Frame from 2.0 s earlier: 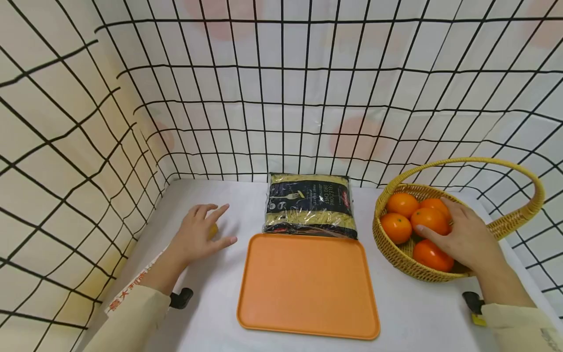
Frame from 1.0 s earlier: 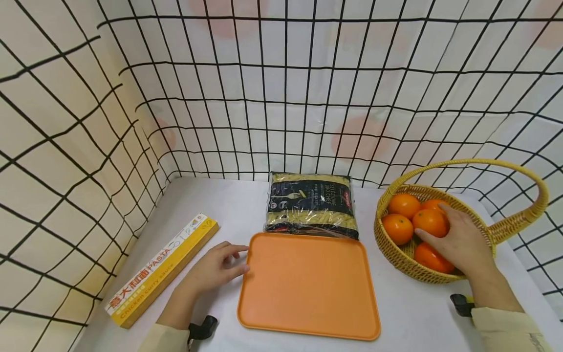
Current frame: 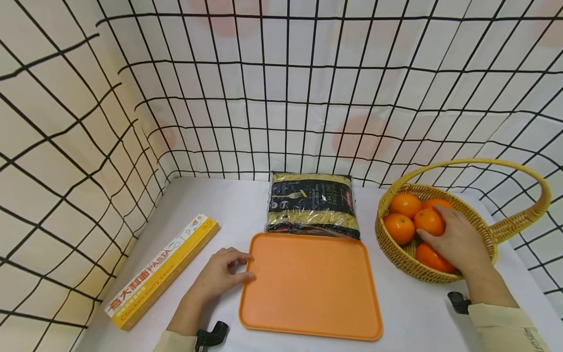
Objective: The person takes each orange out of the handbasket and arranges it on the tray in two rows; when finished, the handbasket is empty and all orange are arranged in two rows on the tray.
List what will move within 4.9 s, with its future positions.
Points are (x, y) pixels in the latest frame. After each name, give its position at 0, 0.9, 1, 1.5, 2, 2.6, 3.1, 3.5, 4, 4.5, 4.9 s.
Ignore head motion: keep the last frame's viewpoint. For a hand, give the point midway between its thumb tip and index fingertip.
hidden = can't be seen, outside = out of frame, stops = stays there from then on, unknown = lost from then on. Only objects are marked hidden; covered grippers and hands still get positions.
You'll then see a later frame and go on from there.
orange: (428, 222) (430, 221) (431, 220) (431, 220) (420, 223) (396, 229) (368, 232) (344, 233) (319, 237) (299, 239) (287, 242)
right hand: (428, 216) (430, 215) (432, 214) (433, 213) (421, 219) (400, 227) (371, 230) (346, 232) (322, 235) (301, 237) (288, 239)

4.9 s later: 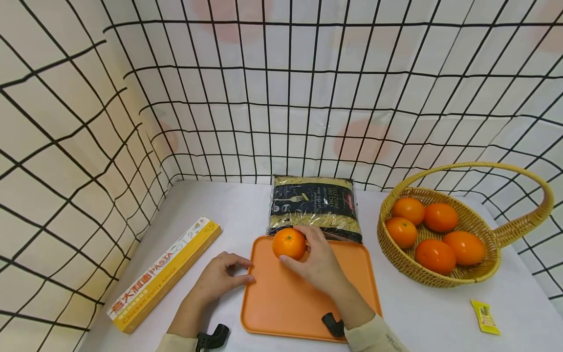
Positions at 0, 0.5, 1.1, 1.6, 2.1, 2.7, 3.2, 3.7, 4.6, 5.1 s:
orange: (289, 244) (278, 245) (268, 247) stops
right hand: (290, 242) (278, 242) (269, 243) (266, 242) (267, 243) (283, 233) (304, 231) (332, 231) (382, 230) (401, 226)

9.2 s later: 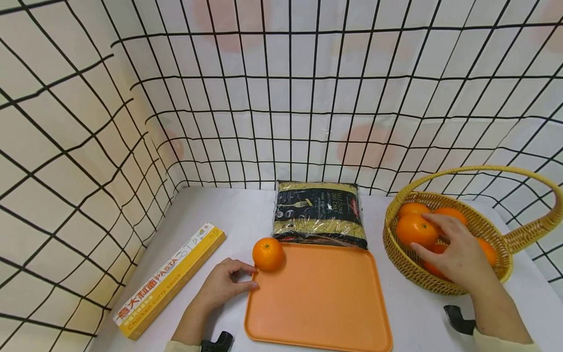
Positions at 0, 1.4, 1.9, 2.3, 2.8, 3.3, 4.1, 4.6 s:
orange: (417, 233) (382, 239) (362, 238) (346, 234) (334, 233) (324, 240) (316, 253) (316, 253)
right hand: (417, 230) (383, 239) (366, 238) (351, 232) (337, 230) (326, 237) (315, 248) (318, 248)

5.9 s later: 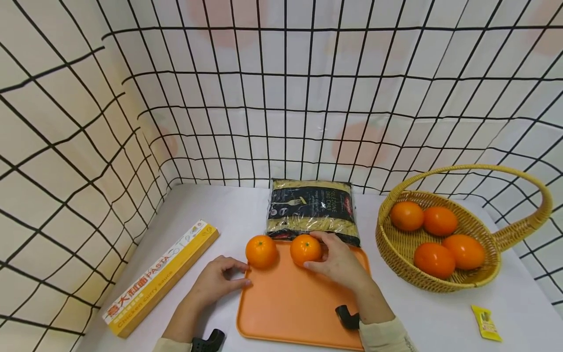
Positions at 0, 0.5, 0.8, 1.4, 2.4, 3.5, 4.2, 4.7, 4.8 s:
right hand: (310, 248) (321, 241) (332, 240) (364, 241) (425, 249) (434, 258) (429, 258) stops

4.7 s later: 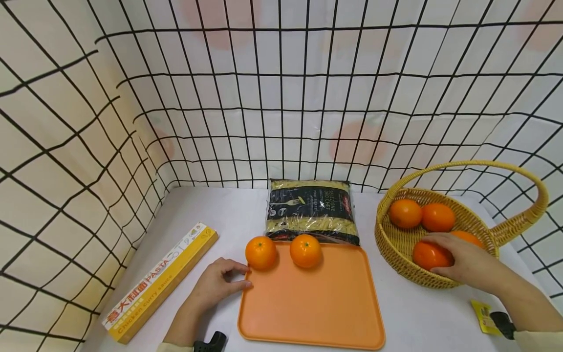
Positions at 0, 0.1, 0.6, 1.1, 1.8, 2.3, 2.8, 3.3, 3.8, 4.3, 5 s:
orange: (433, 255) (432, 256) (434, 248) (430, 239) (417, 238) (415, 239) (414, 241) (400, 244) (380, 245) (359, 248) (354, 255)
right hand: (426, 256) (426, 256) (427, 246) (428, 237) (419, 236) (414, 232) (411, 236) (395, 238) (376, 240) (359, 243) (352, 251)

